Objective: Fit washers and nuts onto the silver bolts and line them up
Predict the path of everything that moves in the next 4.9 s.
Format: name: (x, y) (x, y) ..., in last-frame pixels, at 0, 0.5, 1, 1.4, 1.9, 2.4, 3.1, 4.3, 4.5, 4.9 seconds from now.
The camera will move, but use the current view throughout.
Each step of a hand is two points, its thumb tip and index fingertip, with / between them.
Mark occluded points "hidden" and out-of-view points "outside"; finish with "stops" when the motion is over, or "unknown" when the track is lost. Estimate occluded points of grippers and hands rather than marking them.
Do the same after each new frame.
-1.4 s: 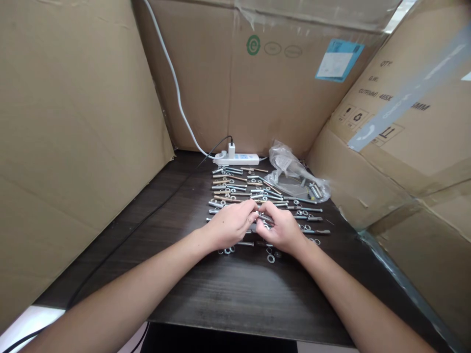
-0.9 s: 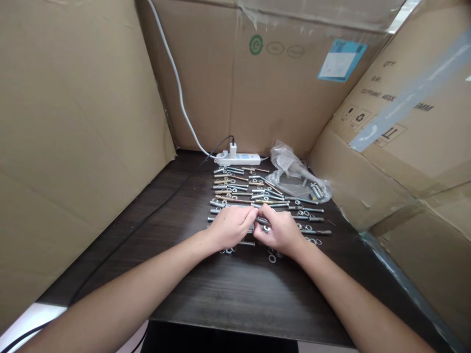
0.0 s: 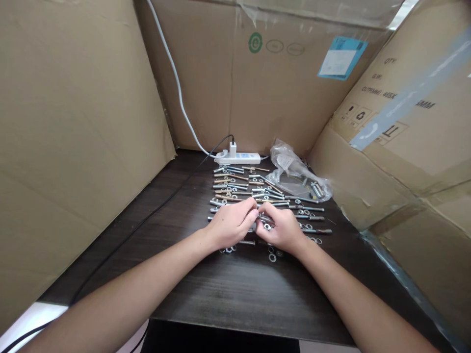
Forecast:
left hand: (256, 212)/(254, 218) (256, 216)/(257, 216) (257, 213)/(252, 220) (255, 219)/(260, 214) (259, 215)/(255, 224) (254, 215)/(262, 214) (257, 215)/(258, 216) (256, 216)/(264, 215) (257, 217)/(260, 217) (258, 215)/(259, 214)

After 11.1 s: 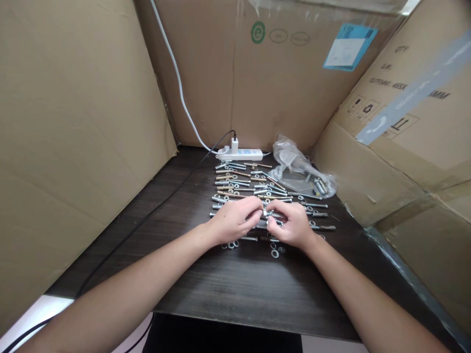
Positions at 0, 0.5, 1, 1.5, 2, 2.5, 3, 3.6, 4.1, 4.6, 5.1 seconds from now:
small silver nut: (265, 213) (264, 213) (264, 213) (264, 213) (264, 213) (264, 213) (264, 213) (263, 213) (263, 213) (253, 203) (252, 209)
left hand: (260, 212)/(261, 218) (260, 213)/(264, 211) (260, 213)/(262, 217) (260, 212)/(260, 217) (260, 213)/(264, 213) (260, 213)/(260, 217) (259, 214)/(266, 210) (259, 213)/(261, 219) (261, 219)/(262, 216) (253, 202)/(246, 211) (256, 204)/(256, 216)
right hand: (270, 220)/(268, 217) (270, 219)/(268, 216) (270, 220)/(267, 217) (270, 220)/(268, 217) (270, 219)/(267, 216) (270, 220)/(267, 218) (270, 219)/(265, 215) (270, 220)/(267, 218) (269, 220)/(266, 218) (270, 218)/(267, 215) (263, 215)/(256, 207)

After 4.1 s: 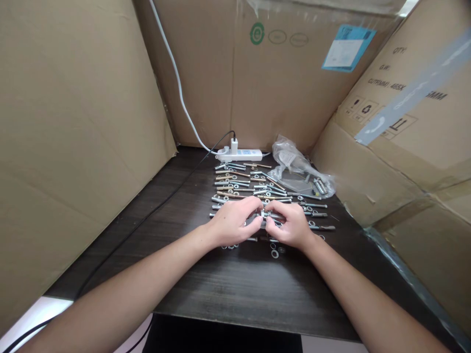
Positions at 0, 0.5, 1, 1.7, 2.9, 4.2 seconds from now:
small silver nut: (262, 213) (252, 203) (252, 209) (251, 210) (250, 213) hidden
left hand: (260, 219)/(262, 216) (252, 203)/(246, 212) (256, 205)/(255, 216) (256, 205)/(254, 217) (255, 205)/(255, 215) (267, 208)/(256, 218)
right hand: (269, 220)/(266, 218) (269, 219)/(267, 215) (262, 215)/(255, 207) (259, 215)/(252, 206) (257, 217)/(254, 210) (264, 217)/(260, 214)

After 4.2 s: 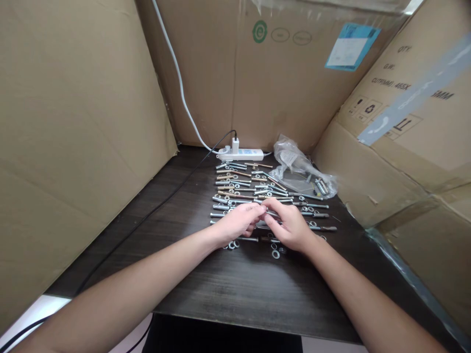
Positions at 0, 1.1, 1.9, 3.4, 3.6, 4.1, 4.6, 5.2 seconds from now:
long silver bolt: (272, 214) (341, 249) (331, 246) stops
small silver nut: hidden (290, 234) hidden hidden hidden hidden (303, 245) (303, 245)
left hand: (269, 208)/(257, 218) (295, 237)/(291, 237) (309, 254)/(306, 248) (340, 273)/(338, 263) (337, 267)/(337, 260) (344, 294)/(342, 286) (302, 322)/(301, 312) (241, 204)/(234, 217)
right hand: (265, 217)/(261, 214) (340, 252)/(333, 249) (332, 248)/(325, 244) (355, 260)/(347, 258) (359, 260)/(351, 259) (360, 260)/(352, 257) (331, 262)/(321, 262) (329, 189)/(324, 189)

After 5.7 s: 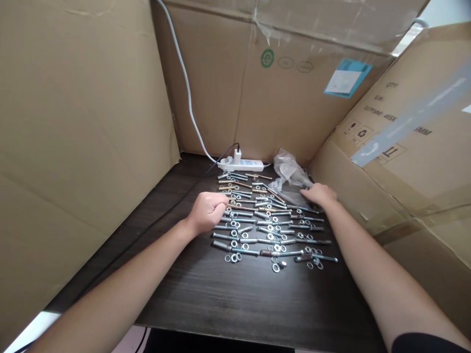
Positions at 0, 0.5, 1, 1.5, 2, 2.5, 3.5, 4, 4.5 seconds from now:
silver bolt with nut: (308, 197) (296, 192) (258, 214) (262, 222) (258, 225) (259, 227) (264, 227) stops
left hand: (222, 204)/(218, 217) (230, 207)/(234, 213) (248, 218)/(250, 213) (253, 225)/(258, 220) (254, 223)/(249, 228) (253, 229)/(252, 227) (253, 225)/(260, 223) stops
right hand: (301, 192)/(310, 195) (303, 191)/(306, 203) (267, 217)/(264, 219) (259, 228)/(253, 221) (256, 230)/(251, 226) (256, 232)/(251, 226) (261, 232)/(257, 227) stops

